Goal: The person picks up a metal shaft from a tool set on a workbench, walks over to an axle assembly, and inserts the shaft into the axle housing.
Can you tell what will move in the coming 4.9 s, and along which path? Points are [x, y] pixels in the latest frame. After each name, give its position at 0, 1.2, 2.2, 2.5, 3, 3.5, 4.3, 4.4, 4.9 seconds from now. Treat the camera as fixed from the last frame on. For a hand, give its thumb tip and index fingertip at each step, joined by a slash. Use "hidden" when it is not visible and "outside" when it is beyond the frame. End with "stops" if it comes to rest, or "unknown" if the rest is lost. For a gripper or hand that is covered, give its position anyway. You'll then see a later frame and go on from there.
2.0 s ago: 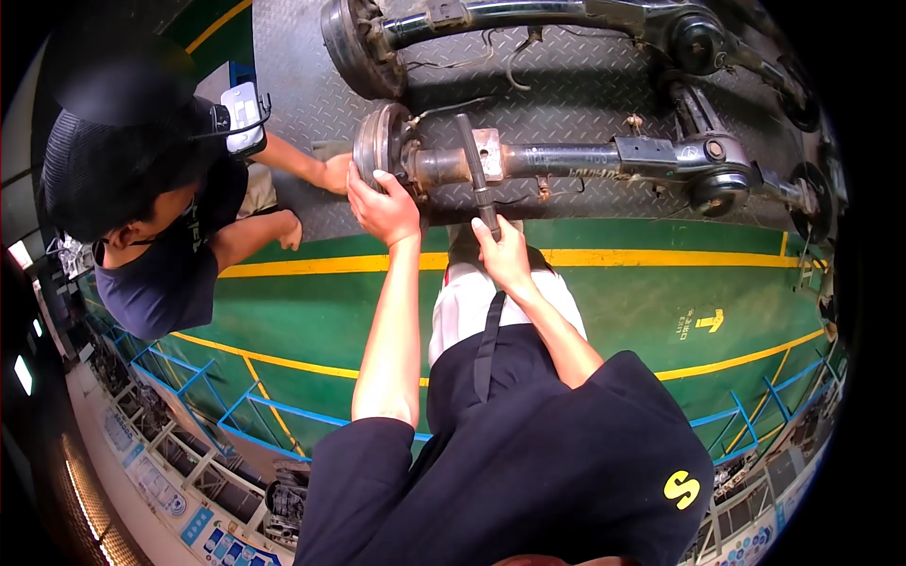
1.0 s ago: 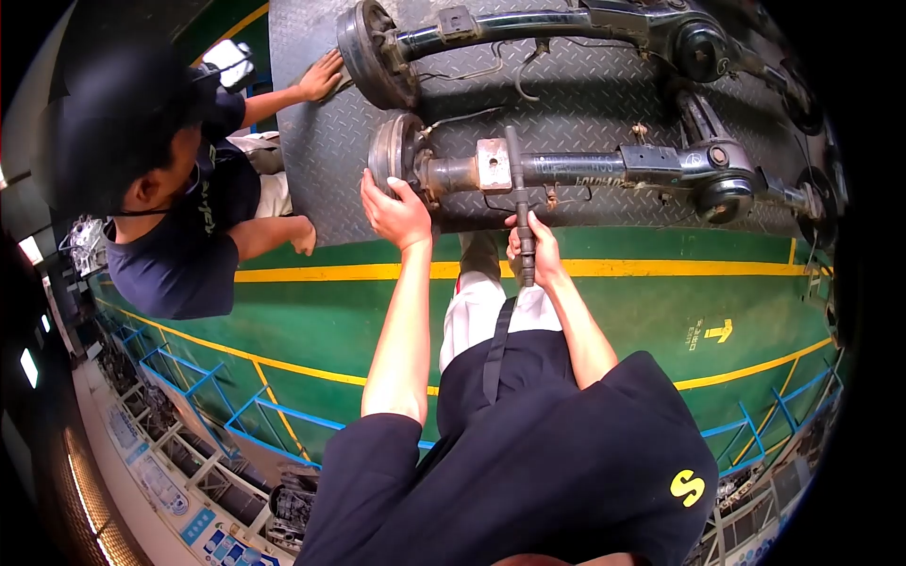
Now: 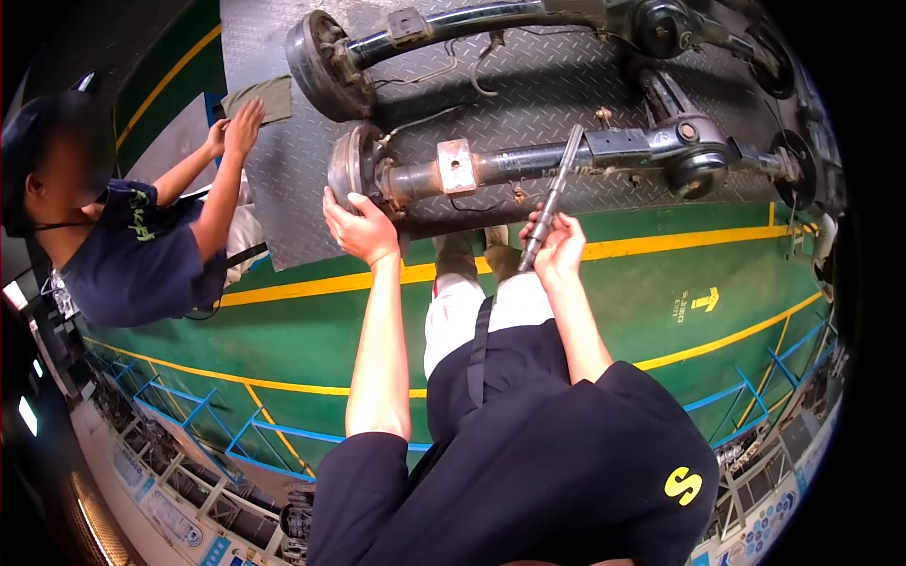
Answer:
splined metal shaft: [552, 200] [483, 212] [479, 211] [479, 212] [472, 217] [476, 215] [497, 216] [509, 221] [557, 219]
right hand: [563, 214]/[541, 206] [483, 235]/[481, 237] [464, 229]/[454, 232] [461, 235]/[457, 238] [456, 233]/[455, 239] [467, 230]/[464, 234] [505, 235]/[498, 239] [517, 236]/[508, 239] [541, 241]/[536, 242]

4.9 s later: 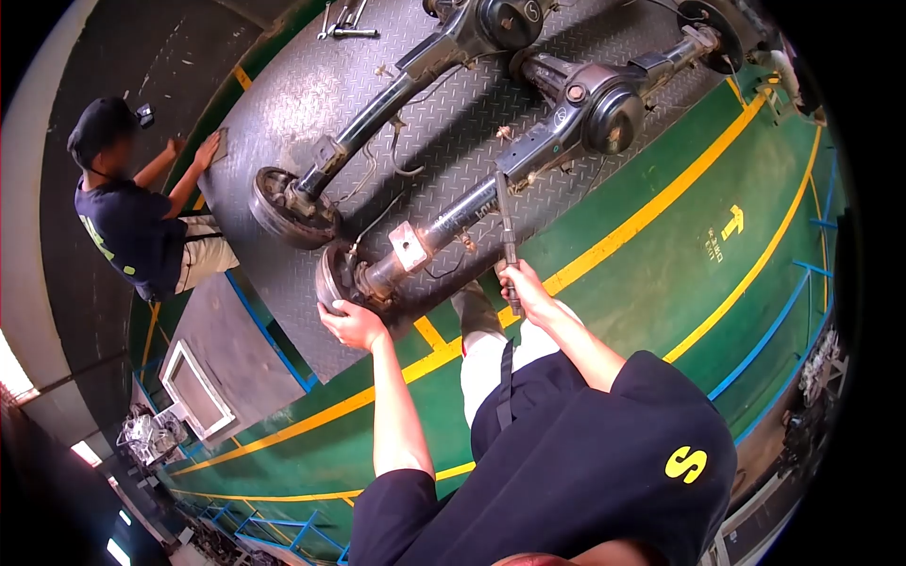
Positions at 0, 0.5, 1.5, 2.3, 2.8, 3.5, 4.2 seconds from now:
splined metal shaft: [510, 245] [515, 248] [514, 226] [508, 202] [491, 209] [496, 206] [515, 190]
right hand: [505, 270]/[503, 273] [512, 264]/[511, 272] [518, 250]/[515, 260] [515, 229]/[523, 232] [498, 236]/[512, 232] [509, 235]/[528, 228] [535, 216]/[549, 206]

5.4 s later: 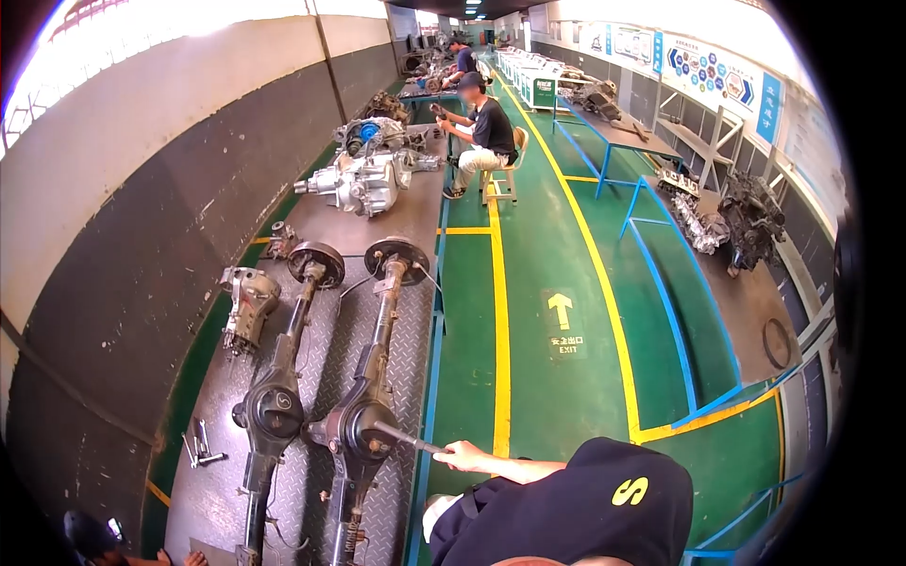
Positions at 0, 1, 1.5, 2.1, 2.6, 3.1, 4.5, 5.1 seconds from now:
splined metal shaft: hidden [415, 446] [400, 454] [408, 474] [405, 459] [411, 456] [398, 486] [400, 455]

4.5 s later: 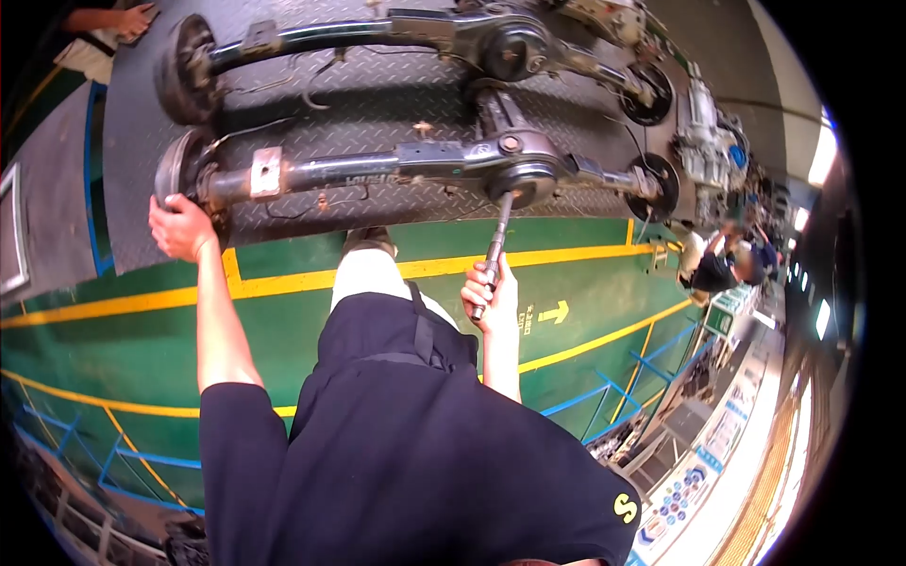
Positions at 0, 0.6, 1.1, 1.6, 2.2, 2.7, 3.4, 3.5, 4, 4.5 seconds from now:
splined metal shaft: [494, 255] [525, 246] [512, 254] [524, 211] [553, 190] [633, 300] [673, 305] [680, 293] [694, 245] hidden
left hand: [169, 196]/[154, 198] [169, 195]/[154, 196] [169, 196]/[153, 198] [228, 172]/[213, 163] [558, 145]/[547, 160] [643, 294]/[638, 295] [660, 303]/[660, 304] [669, 295]/[668, 296] [685, 249]/[685, 248] [673, 218]/[671, 217]
right hand: [504, 255]/[484, 268] [520, 283]/[533, 278] [504, 262]/[499, 262] [502, 245]/[503, 229] [580, 252]/[588, 234] [656, 345]/[653, 324] [686, 307]/[689, 303] [691, 297]/[693, 293] [702, 250]/[705, 247] [690, 224]/[689, 221]

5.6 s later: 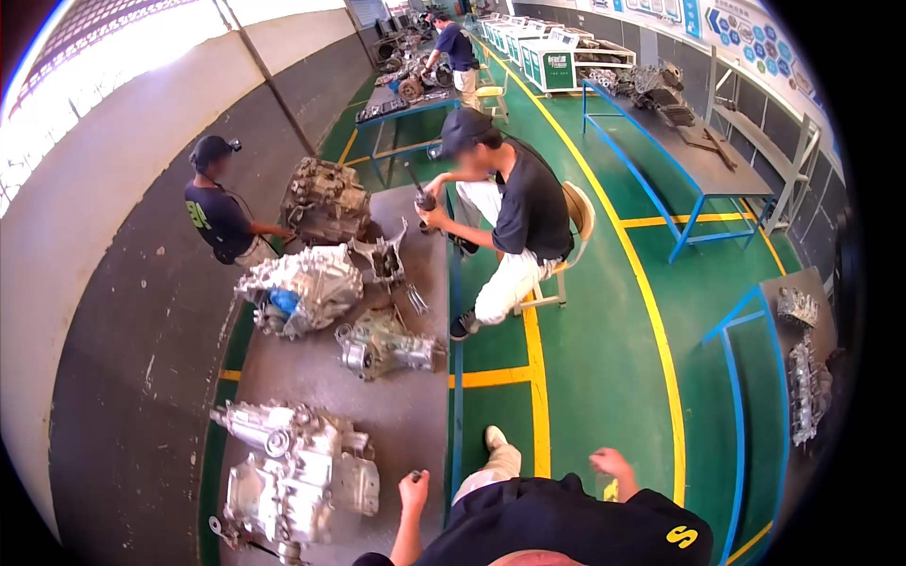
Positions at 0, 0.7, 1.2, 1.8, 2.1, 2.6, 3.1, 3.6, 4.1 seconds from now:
splined metal shaft: [415, 477] [419, 458] [416, 425] [414, 381] [410, 379] [408, 385] [410, 388] [410, 386] [404, 383]
left hand: [424, 472]/[422, 483] [427, 449]/[425, 458] [418, 390]/[419, 402] [412, 372]/[415, 382] [412, 371]/[412, 380] [417, 380]/[412, 381] [420, 386]/[415, 385] [417, 383]/[414, 380] [410, 379]/[406, 377]
right hand: [594, 459]/[596, 460] [595, 420]/[596, 424] [588, 348]/[588, 351] [606, 427]/[606, 432] [594, 419]/[595, 422] [589, 402]/[589, 403] [590, 423]/[590, 425] [593, 419]/[593, 421] [589, 413]/[590, 415]

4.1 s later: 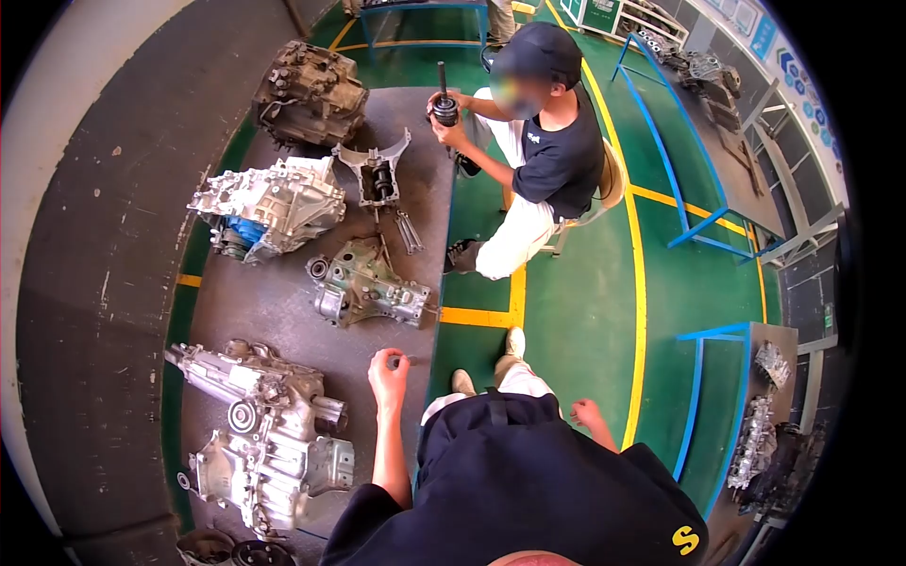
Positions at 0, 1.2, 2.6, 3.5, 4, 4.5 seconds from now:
splined metal shaft: [395, 362] [394, 363] [402, 362] [566, 231] [627, 174] [640, 153]
left hand: [403, 359]/[397, 355] [403, 358]/[398, 357] [400, 355]/[402, 360] [587, 311]/[577, 318] [631, 170]/[631, 178] [642, 150]/[641, 157]
right hand: [573, 406]/[573, 405] [576, 408]/[575, 407] [595, 412]/[592, 414] [672, 306]/[668, 308] [705, 269]/[703, 273] [693, 200]/[693, 203]

